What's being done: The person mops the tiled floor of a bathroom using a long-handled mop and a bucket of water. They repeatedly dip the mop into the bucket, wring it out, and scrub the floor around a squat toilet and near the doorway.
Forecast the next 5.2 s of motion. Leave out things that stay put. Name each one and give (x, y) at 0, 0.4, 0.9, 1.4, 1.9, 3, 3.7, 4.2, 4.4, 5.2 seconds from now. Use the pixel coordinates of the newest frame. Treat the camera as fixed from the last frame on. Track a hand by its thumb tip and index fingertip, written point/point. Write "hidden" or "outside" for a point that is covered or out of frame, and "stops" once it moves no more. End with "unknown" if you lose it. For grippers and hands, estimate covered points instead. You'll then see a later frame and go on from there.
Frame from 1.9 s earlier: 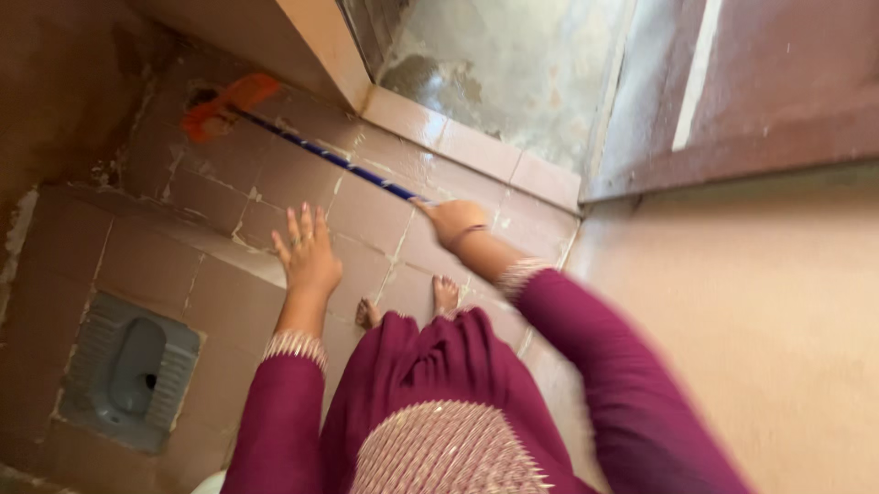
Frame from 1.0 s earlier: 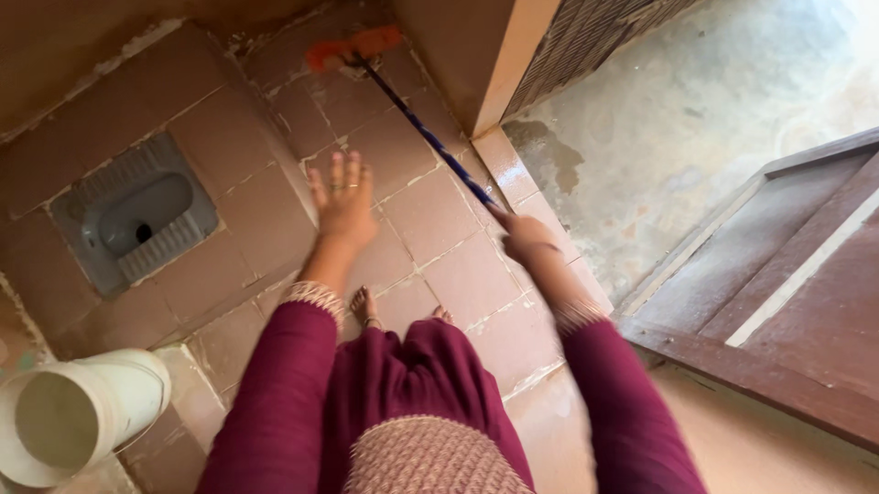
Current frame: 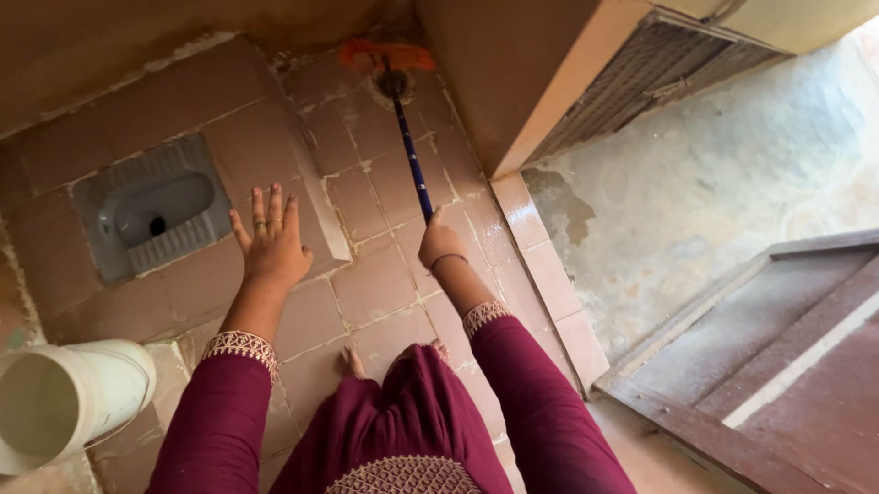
blue-handled mop with orange head: (407, 134) (369, 211) (344, 216) (307, 125) (209, 212) (121, 318) (250, 302) outside (54, 410) (426, 310)
left hand: (305, 250)/(290, 197) (278, 230)/(265, 166) (237, 257)/(188, 197) (243, 257)/(192, 199) (185, 170)/(167, 136) outside/(10, 282) (61, 316)/(57, 341) (131, 363)/(114, 373) (131, 351)/(107, 366) (626, 305)/(563, 297)
right hand: (430, 242)/(441, 210) (430, 357)/(438, 309) (434, 322)/(431, 290) (359, 208)/(362, 191) (250, 258)/(247, 246) (147, 276)/(110, 213) (299, 274)/(317, 277) (168, 341)/(163, 318) (166, 349)/(161, 321) (445, 249)/(449, 217)

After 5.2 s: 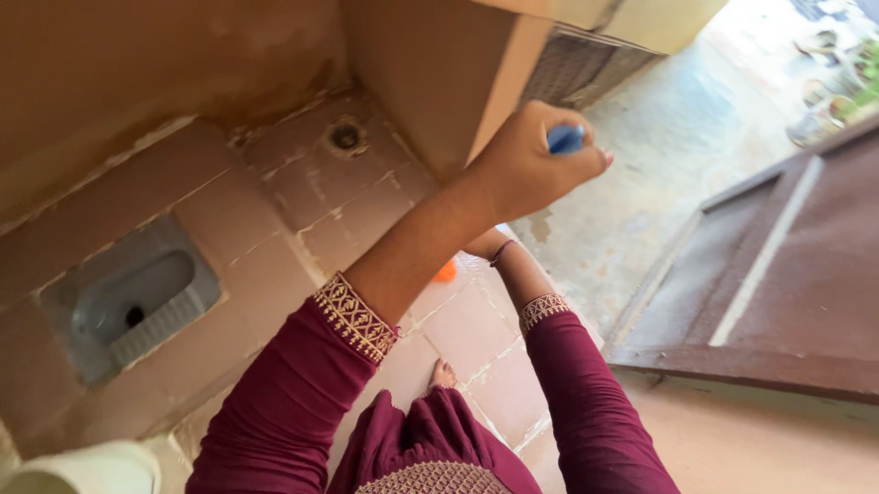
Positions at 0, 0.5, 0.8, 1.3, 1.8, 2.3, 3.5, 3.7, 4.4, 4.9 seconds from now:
blue-handled mop with orange head: (446, 270) (663, 147) (686, 156) (627, 272) (549, 199) (553, 191) (516, 310) (660, 295) (613, 368) (645, 262)
left hand: (606, 156)/(563, 173) (763, 169)/(707, 169) (775, 181)/(700, 171) (745, 255)/(699, 243) (657, 156)/(639, 156) (638, 127)/(586, 127) (624, 273)/(602, 267) (674, 301)/(670, 298) (739, 387)/(699, 365) (729, 287)/(700, 276)
right hand: (440, 237)/(435, 212) (519, 184)/(528, 163) (557, 201)/(570, 191) (588, 266)/(593, 277) (526, 190)/(534, 189) (525, 206)/(529, 226) (548, 282)/(570, 277) (578, 306)/(588, 312) (585, 347)/(580, 356) (626, 271)/(623, 258)

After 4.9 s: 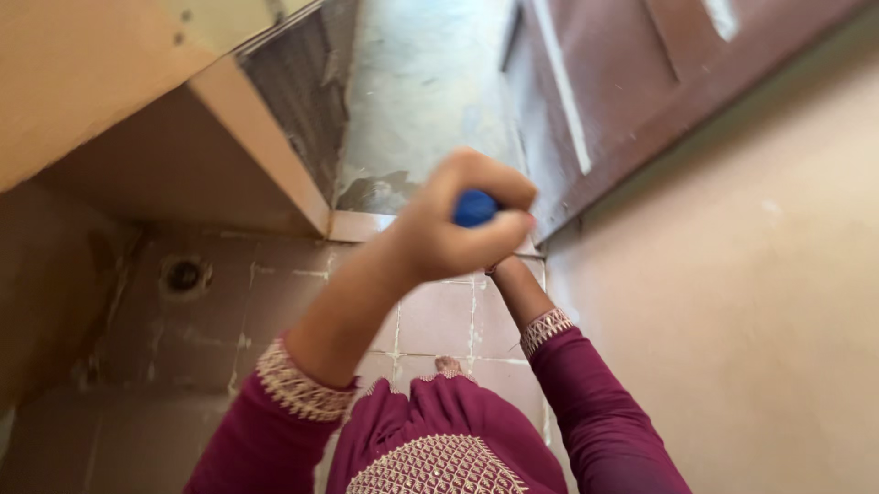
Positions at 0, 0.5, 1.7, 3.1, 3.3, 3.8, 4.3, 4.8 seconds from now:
blue-handled mop with orange head: (474, 209) (381, 181) (177, 383) (169, 385) (181, 341) (256, 239) (306, 243) (194, 257)
left hand: (519, 227)/(497, 230) (399, 169)/(373, 184) (289, 375)/(236, 370) (253, 488)/(186, 475) (250, 477)/(183, 468) (258, 407)/(203, 381) (271, 370)/(228, 337) (248, 445)/(182, 425)
right hand: (478, 207)/(470, 195) (347, 230)/(346, 210) (248, 384)/(259, 368) (254, 374)/(240, 363) (258, 297)/(266, 292) (403, 194)/(369, 191) (471, 232)/(443, 223) (304, 265)/(274, 247)

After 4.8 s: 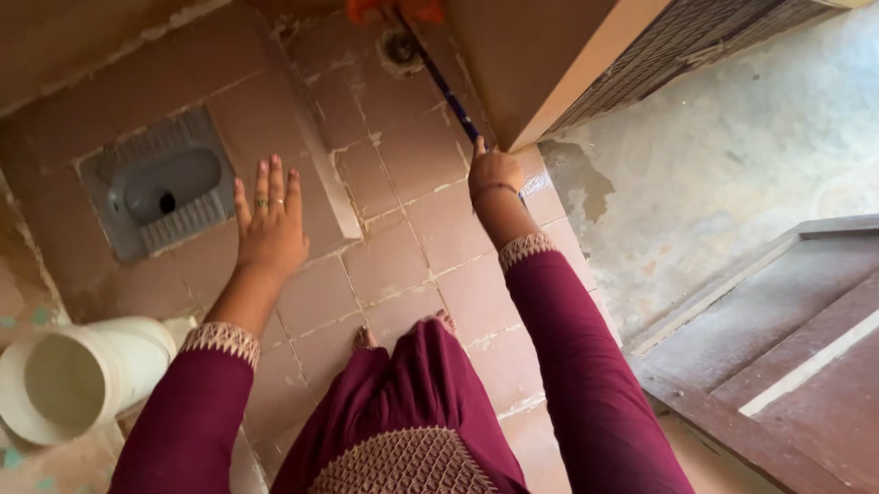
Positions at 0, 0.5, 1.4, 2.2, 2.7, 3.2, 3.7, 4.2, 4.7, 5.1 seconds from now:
blue-handled mop with orange head: (434, 71) (388, 141) (355, 243) (36, 410) outside outside outside outside outside outside
left hand: (305, 237)/(292, 174) (350, 239)/(345, 189) (297, 294)/(276, 242) (89, 461)/(2, 456) outside outside outside outside outside outside
right hand: (480, 176)/(482, 136) (456, 235)/(448, 204) (407, 348)/(421, 318) (143, 459)/(148, 419) (95, 389)/(77, 370) outside outside outside outside outside

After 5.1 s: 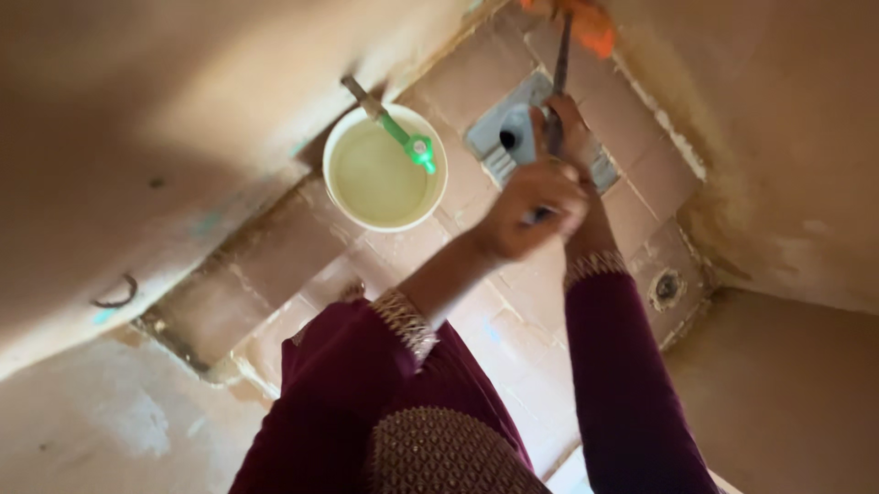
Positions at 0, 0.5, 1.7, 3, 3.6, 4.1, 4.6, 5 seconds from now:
blue-handled mop with orange head: (558, 96) (503, 125) (510, 120) (734, 66) (568, 192) (596, 183) (605, 204) (722, 163)
left hand: (568, 213)/(558, 226) (418, 176)/(454, 209) (442, 276)/(446, 277) outside/(806, 160) outside/(857, 248) outside/(815, 239) outside outside
right hand: (529, 135)/(545, 122) (489, 106)/(499, 111) (473, 168)/(483, 166) (611, 117)/(627, 90) (616, 155)/(626, 120) (620, 170)/(630, 136) (601, 159)/(614, 121) (674, 178)/(689, 137)

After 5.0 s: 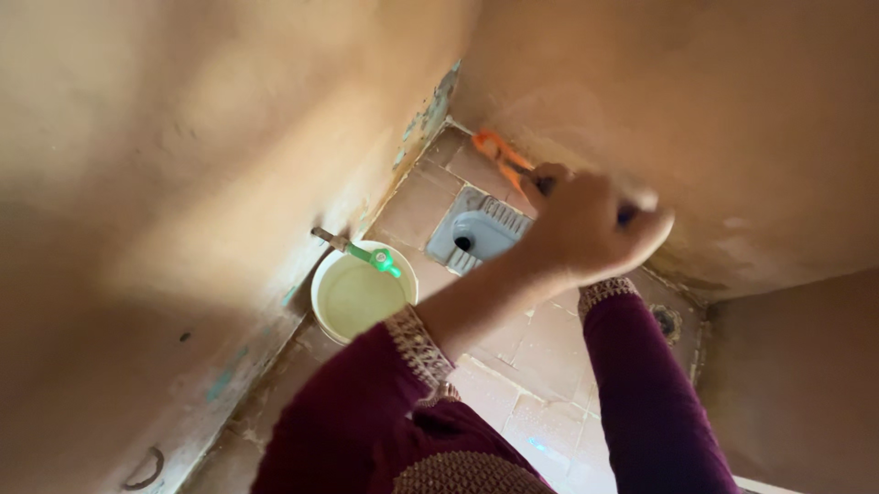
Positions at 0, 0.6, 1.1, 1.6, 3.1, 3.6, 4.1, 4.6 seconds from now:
blue-handled mop with orange head: (529, 174) (467, 140) (473, 131) (498, 161) (701, 396) (758, 465) (723, 411) (797, 454)
left hand: (667, 215)/(637, 237) (543, 164)/(527, 183) (470, 139)/(470, 160) (483, 118)/(483, 152) (718, 484)/(707, 465) (671, 452)/(690, 436) (654, 392)/(688, 377) (659, 373)/(691, 352)
right hand: (530, 198)/(528, 174) (499, 164)/(475, 158) (449, 160)/(449, 157) (483, 169)/(486, 171) (680, 416)/(663, 420) outside (711, 489)/(695, 485) outside

